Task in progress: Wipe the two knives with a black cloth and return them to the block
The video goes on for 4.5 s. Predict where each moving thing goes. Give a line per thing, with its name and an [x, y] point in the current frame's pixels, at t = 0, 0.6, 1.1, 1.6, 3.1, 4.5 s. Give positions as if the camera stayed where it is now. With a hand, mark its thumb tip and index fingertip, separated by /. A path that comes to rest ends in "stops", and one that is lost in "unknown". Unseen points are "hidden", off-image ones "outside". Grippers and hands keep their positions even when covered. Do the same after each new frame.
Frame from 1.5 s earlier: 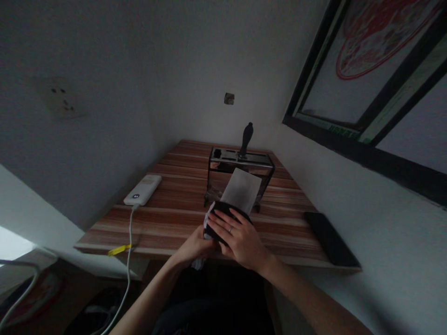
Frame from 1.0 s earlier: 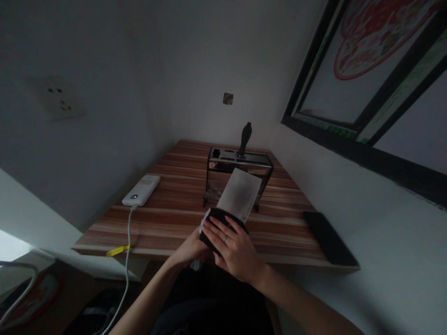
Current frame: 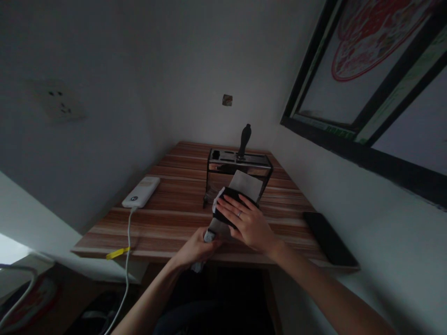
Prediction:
black cloth with a white edge: [234, 207] [245, 178] [246, 179] [227, 217] [232, 207] [242, 192]
right hand: [231, 225]/[216, 206] [242, 192]/[231, 176] [242, 196]/[231, 178] [222, 234]/[211, 211] [227, 224]/[215, 205] [237, 208]/[225, 190]

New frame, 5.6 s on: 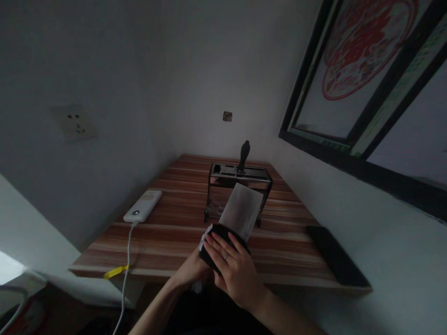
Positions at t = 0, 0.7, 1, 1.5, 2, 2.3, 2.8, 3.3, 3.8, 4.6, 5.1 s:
black cloth with a white edge: [223, 248] [240, 217] [248, 203] [249, 194] [245, 198] [232, 228] [223, 249] [224, 244] [234, 223] [244, 193] [244, 192]
left hand: [220, 259]/[221, 248] [226, 259]/[217, 265] [226, 260]/[217, 265] [226, 261]/[216, 265] [225, 260]/[216, 263] [223, 257]/[216, 261] [219, 258]/[219, 254] [220, 260]/[216, 255] [225, 257]/[217, 260] stops
right hand: [220, 269]/[203, 244] [235, 235]/[222, 214] [243, 220]/[231, 201] [246, 207]/[237, 189] [240, 214]/[232, 195] [225, 247]/[214, 224] [215, 270]/[203, 244] [219, 264]/[205, 241] [228, 241]/[216, 222] [242, 208]/[231, 191] [242, 208]/[231, 191]

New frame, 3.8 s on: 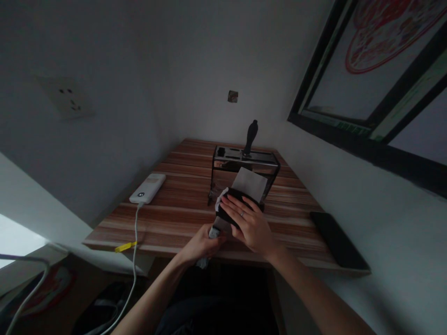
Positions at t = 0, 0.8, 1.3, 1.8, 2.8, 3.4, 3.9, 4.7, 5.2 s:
black cloth with a white edge: [238, 207] [250, 176] [249, 176] [241, 203] [229, 232] [244, 201] [255, 179] [295, 188] [255, 234]
left hand: [228, 238]/[220, 240] [229, 238]/[218, 242] [229, 240]/[220, 243] [228, 238]/[219, 242] [225, 242]/[224, 236] [229, 241]/[220, 243] [229, 243]/[221, 244] [227, 245]/[221, 245] [218, 237]/[215, 240]
right hand: [232, 224]/[220, 205] [246, 192]/[236, 174] [246, 192]/[236, 174] [233, 222]/[223, 201] [224, 250]/[210, 228] [238, 217]/[227, 198] [252, 196]/[240, 177] [311, 185]/[303, 183] [262, 221]/[258, 214]

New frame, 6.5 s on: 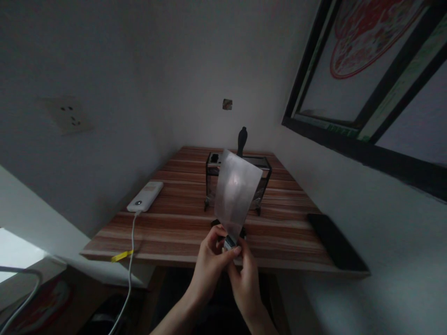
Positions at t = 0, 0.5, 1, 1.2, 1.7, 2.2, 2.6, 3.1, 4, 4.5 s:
steel cleaver with a pale handle: [235, 202] [265, 210] [282, 215] [280, 215] [276, 221] [252, 223] [224, 222] [218, 211] [222, 212] [225, 210]
black cloth with a white edge: [225, 229] [225, 229] [230, 235] [231, 235] [232, 237] [213, 226] [215, 220] [223, 227] [229, 230] [231, 228]
left hand: [240, 249]/[228, 243] [249, 256]/[248, 243] [229, 239]/[235, 233] [227, 231]/[234, 225] [232, 230]/[231, 217] [213, 220]/[212, 214] [205, 227]/[212, 211] [228, 248]/[243, 227] [233, 249]/[249, 232] [239, 247]/[249, 227]
right hand: [227, 253]/[229, 237] [246, 253]/[243, 243] [260, 251]/[262, 258] [261, 252]/[263, 262] [266, 256]/[267, 265] [256, 261]/[256, 267] [234, 256]/[235, 261] [239, 245]/[239, 247] [236, 248]/[240, 253] [238, 245]/[240, 251]

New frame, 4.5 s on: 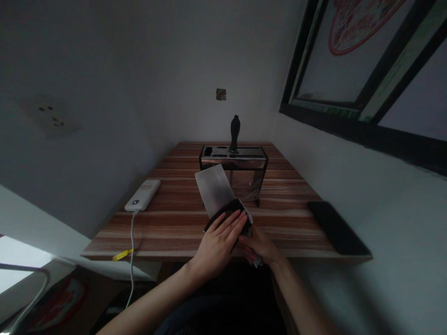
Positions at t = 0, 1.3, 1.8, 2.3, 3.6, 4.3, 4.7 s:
black cloth with a white edge: [228, 221] [201, 179] [200, 176] [214, 201] [235, 229] [225, 213] [213, 191]
left hand: [238, 239]/[247, 218] [211, 192]/[217, 172] [208, 188]/[213, 166] [225, 218]/[235, 197] [246, 251]/[258, 229] [237, 231]/[246, 211] [224, 206]/[233, 187]
right hand: [236, 237]/[240, 243] [233, 246]/[238, 242] [235, 241]/[237, 243] [232, 248]/[238, 241] [241, 247]/[233, 238] [232, 244]/[233, 235] [230, 244]/[237, 239]

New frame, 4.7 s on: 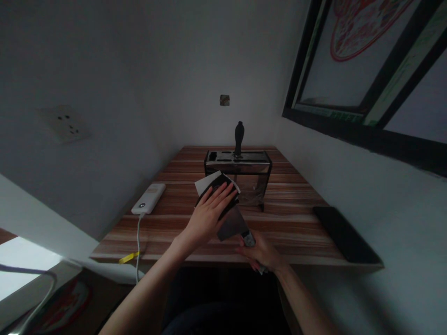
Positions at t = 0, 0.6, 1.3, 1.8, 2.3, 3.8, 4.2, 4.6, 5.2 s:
black cloth with a white edge: [218, 195] [213, 178] [223, 206] [234, 229] [241, 236] [214, 189] [206, 176] [205, 180] [220, 205]
left hand: [229, 211]/[237, 192] [220, 192]/[228, 175] [233, 222]/[243, 204] [244, 246]/[256, 228] [252, 260]/[263, 240] [223, 202]/[229, 185] [213, 184]/[217, 168] [214, 190]/[218, 170] [233, 220]/[240, 200]
right hand: [235, 249]/[242, 244] [236, 249]/[242, 245] [236, 249]/[243, 244] [238, 248]/[238, 245] [244, 252]/[238, 236] [236, 250]/[242, 246] [236, 252]/[243, 248] [236, 256]/[243, 249] [237, 251]/[243, 246]

